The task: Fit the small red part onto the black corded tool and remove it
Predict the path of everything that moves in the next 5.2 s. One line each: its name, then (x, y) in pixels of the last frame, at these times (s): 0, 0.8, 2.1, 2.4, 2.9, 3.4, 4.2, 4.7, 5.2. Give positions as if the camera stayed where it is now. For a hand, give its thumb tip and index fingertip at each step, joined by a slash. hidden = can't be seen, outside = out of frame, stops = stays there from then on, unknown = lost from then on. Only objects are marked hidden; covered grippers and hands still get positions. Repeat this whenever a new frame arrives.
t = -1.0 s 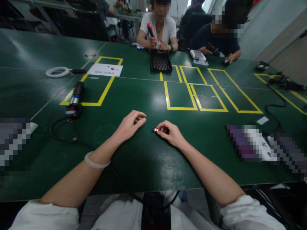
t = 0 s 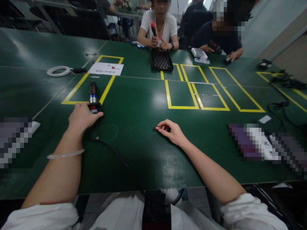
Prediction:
black corded electric screwdriver: (101, 103) (153, 113) (155, 112) (141, 106) (97, 96) (90, 95) stops
small red part: (157, 128) (158, 126) (152, 126) (138, 119) (96, 108) (90, 108) (128, 112) (158, 129) (158, 127)

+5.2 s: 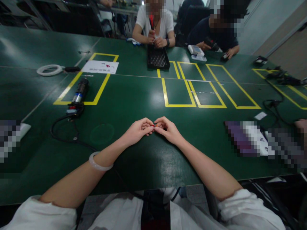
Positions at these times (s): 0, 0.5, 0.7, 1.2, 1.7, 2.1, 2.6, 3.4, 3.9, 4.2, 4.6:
black corded electric screwdriver: (79, 97) (79, 97) (79, 97) (79, 97) (81, 96) (110, 101) (150, 113) (153, 112) (148, 109) (119, 100) (87, 94)
small red part: (154, 127) (154, 127) (154, 127) (154, 127) (154, 127) (153, 126) (155, 125) (154, 125) (144, 122) (117, 112) (85, 107)
left hand: (156, 128)/(153, 127) (154, 129)/(153, 127) (154, 129)/(152, 125) (89, 104)/(66, 94) (90, 110)/(76, 104) (118, 113)/(107, 105) (152, 130)/(148, 114) (155, 128)/(149, 113) (146, 123)/(141, 109) (121, 112)/(112, 101) (91, 106)/(80, 99)

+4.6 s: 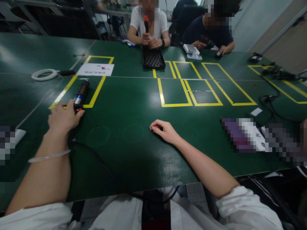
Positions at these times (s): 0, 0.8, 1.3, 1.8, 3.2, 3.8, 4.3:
black corded electric screwdriver: (80, 98) (71, 97) (70, 99) (70, 99) (70, 99) (72, 100) hidden
small red part: (80, 110) (69, 108) (140, 119) (149, 128) stops
left hand: (85, 109)/(74, 102) (75, 110)/(66, 108) (139, 121)/(140, 115) (150, 128)/(148, 129) (133, 120)/(131, 112) (82, 113)/(66, 106) unknown

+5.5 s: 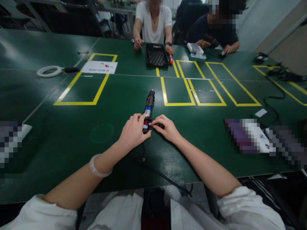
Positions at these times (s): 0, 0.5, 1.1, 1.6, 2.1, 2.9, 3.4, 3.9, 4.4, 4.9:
black corded electric screwdriver: (148, 112) (149, 111) (148, 110) (122, 99) (83, 94) (81, 95) stops
small red part: (150, 124) (152, 124) (148, 123) (120, 112) (83, 106) (101, 103) (112, 102) (152, 129) stops
left hand: (149, 130)/(146, 116) (151, 127)/(147, 112) (149, 125)/(145, 111) (124, 112)/(116, 101) (90, 105)/(78, 100) unknown
right hand: (154, 126)/(151, 126) (156, 126)/(153, 125) (156, 129)/(152, 125) (157, 127)/(154, 125) (157, 128)/(154, 126) (156, 128)/(154, 127) (156, 128)/(153, 127) (151, 133)/(150, 129) (152, 130)/(152, 126) (153, 129)/(153, 127)

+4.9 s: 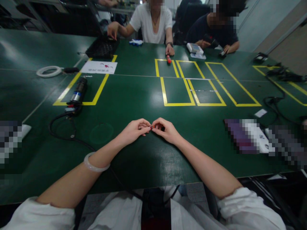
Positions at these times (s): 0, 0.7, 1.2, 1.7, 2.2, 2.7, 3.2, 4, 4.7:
black corded electric screwdriver: (77, 96) (77, 96) (77, 95) (97, 98) (119, 101) (147, 112) (149, 113) (148, 111) (96, 96)
small red part: (152, 127) (151, 128) (151, 128) (151, 127) (151, 127) (154, 123) (152, 125) (149, 123) (95, 107)
left hand: (153, 129)/(151, 128) (106, 105)/(97, 97) (88, 111)/(74, 103) unknown
right hand: (152, 130)/(152, 127) (153, 130)/(152, 127) (153, 130)/(152, 127) (153, 130)/(152, 127) (152, 129)/(152, 126) (155, 125)/(156, 124) (154, 127)/(154, 125) (156, 126)/(154, 125) (158, 124)/(157, 123)

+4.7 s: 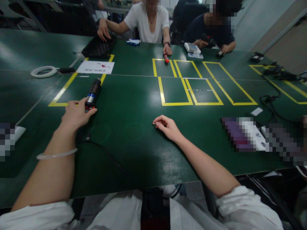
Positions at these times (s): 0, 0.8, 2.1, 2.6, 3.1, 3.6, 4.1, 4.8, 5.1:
black corded electric screwdriver: (92, 96) (76, 96) (74, 98) (74, 98) (74, 98) (75, 96) (79, 97) (136, 108) (143, 113)
small red part: (92, 108) (79, 108) (150, 128) stops
left hand: (97, 108)/(87, 99) (84, 107)/(74, 107) (149, 125)/(149, 128) (151, 130)/(149, 126) (147, 128)/(146, 122) (90, 107)/(72, 98) (91, 111)/(79, 105) (141, 127)/(137, 111) (147, 131)/(144, 115)
right hand: (156, 124)/(154, 123) (155, 124)/(153, 125) (149, 131)/(150, 128) (150, 129)/(151, 128) stops

